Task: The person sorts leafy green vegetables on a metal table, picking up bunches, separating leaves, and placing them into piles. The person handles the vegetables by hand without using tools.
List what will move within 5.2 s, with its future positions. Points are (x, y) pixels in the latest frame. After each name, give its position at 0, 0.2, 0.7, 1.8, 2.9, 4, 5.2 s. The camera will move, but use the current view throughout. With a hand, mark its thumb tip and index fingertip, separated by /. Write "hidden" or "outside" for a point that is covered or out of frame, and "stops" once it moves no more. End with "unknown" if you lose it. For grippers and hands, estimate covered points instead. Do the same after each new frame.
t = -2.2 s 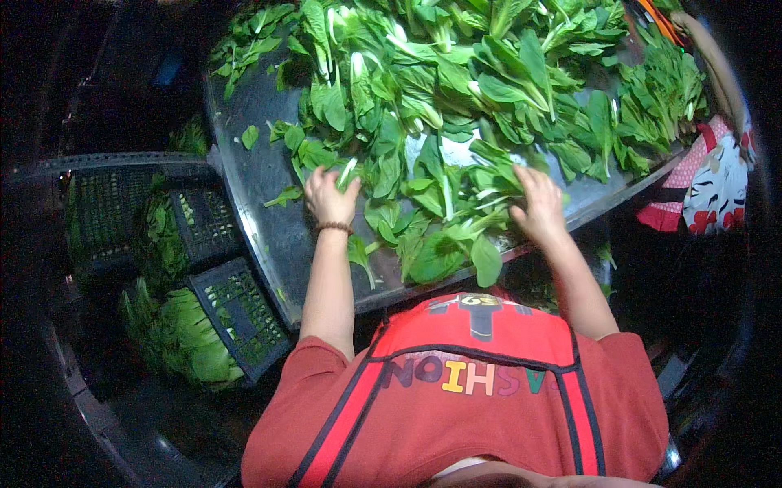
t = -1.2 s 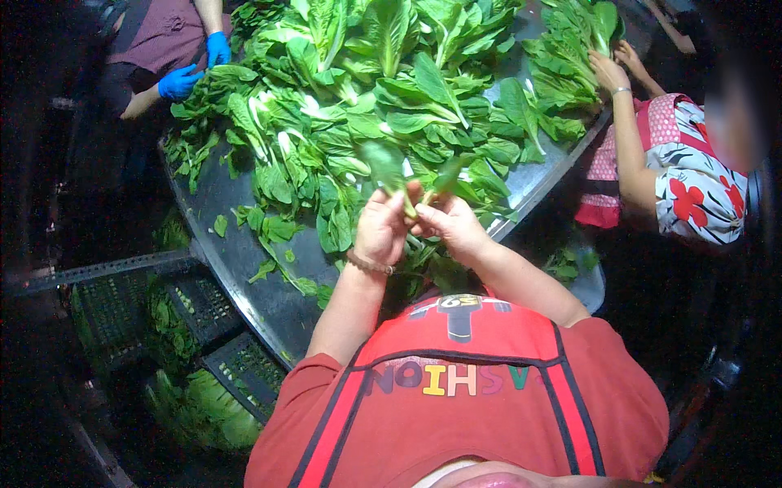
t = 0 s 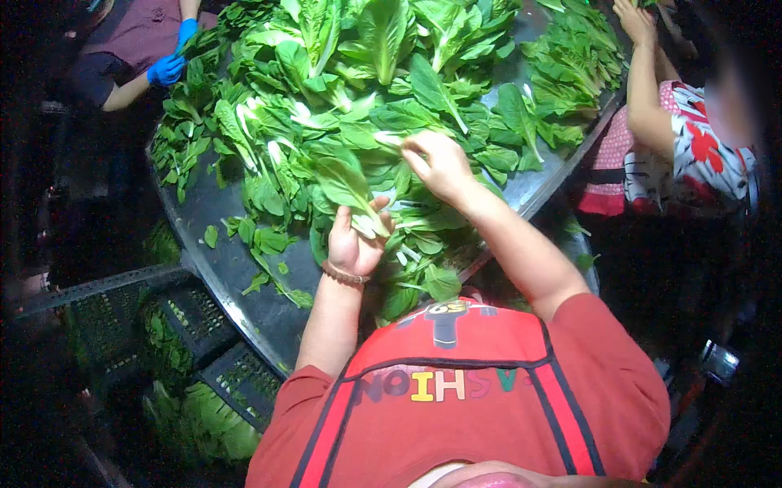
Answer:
bunch of leafy greens: (349, 193) (350, 191) (336, 182) (266, 213) (330, 186) (328, 196) (303, 180)
left hand: (344, 202)/(367, 192) (343, 204)/(368, 191) (347, 211)/(362, 199) (293, 218)/(296, 201) (354, 200)/(365, 183) (359, 206)/(363, 194) (318, 215)/(334, 200)
right hand: (405, 160)/(409, 153) (397, 133)/(401, 130) (389, 227)/(368, 219) (400, 193)/(399, 176) (382, 207)/(384, 195) (403, 185)/(407, 171) (415, 139)/(408, 122)

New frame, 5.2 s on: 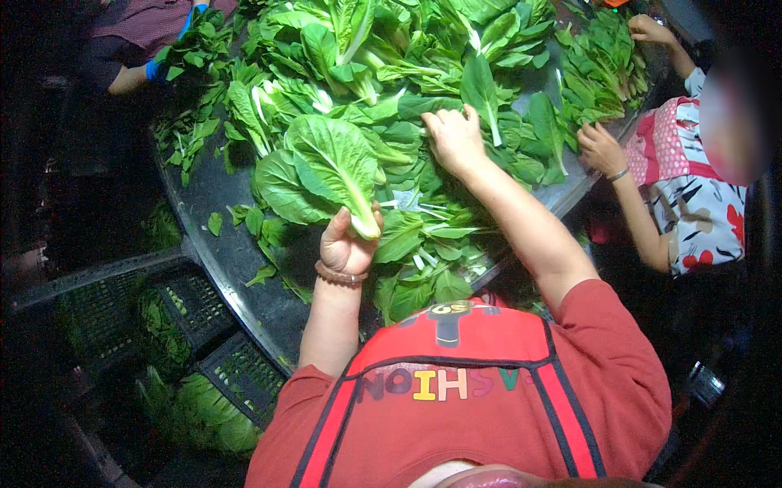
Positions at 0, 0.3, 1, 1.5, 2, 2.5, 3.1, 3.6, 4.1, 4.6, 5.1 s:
bunch of leafy greens: (320, 173) (291, 189) (315, 184) (323, 183) (258, 196) (296, 184) (351, 166) (359, 168) (455, 89) (642, 12) (600, 31)
left hand: (335, 211)/(352, 196) (310, 223)/(322, 201) (347, 214)/(359, 201) (350, 216)/(365, 199) (278, 231)/(284, 207) (299, 222)/(311, 197) (366, 218)/(385, 193) (393, 224)/(389, 199) (448, 208)/(396, 126) (380, 191)/(353, 152) (408, 201)/(398, 172)
right hand: (435, 136)/(430, 118) (483, 128)/(497, 106) (443, 166)/(450, 158) (379, 227)/(384, 213) (384, 158)/(390, 144) (438, 150)/(442, 152) (406, 186)/(409, 190) (382, 227)/(387, 182) (440, 141)/(446, 104) (627, 12)/(647, 27) (602, 35)/(619, 29)

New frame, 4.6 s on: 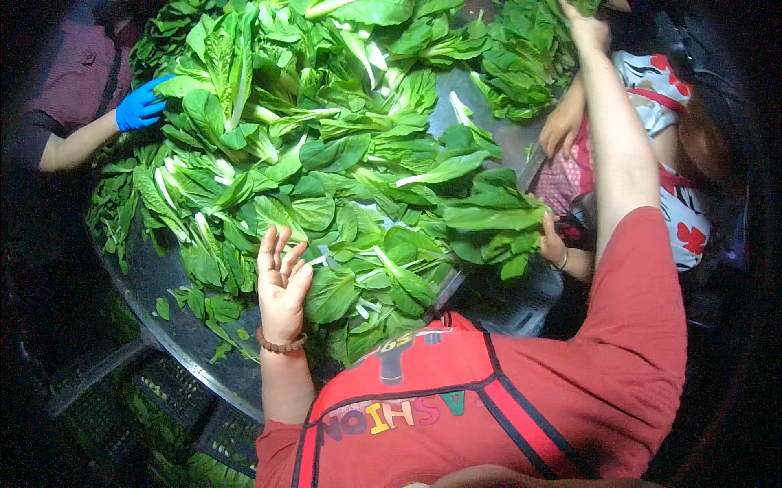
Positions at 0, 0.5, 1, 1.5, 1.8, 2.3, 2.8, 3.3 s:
bunch of leafy greens: (582, 7) (525, 23) (544, 43) (544, 43) hidden hidden hidden hidden
small bunch of leafy greens: hidden hidden hidden (345, 276) (303, 304) (240, 300) (246, 302) (291, 261)
left hand: (310, 269)/(273, 229) (339, 264)/(323, 236) (341, 297)/(337, 284) (408, 332)/(401, 298) (307, 293)/(322, 278) (261, 303)/(267, 288) (265, 297)/(270, 289) (293, 287)/(316, 268)
right hand: (563, 9)/(584, 21) (527, 28)/(546, 19) (401, 248)/(405, 221) (406, 258)/(408, 252) (399, 292)/(398, 290) (351, 326)/(341, 299) (322, 241)/(327, 234) (356, 269)/(342, 287)

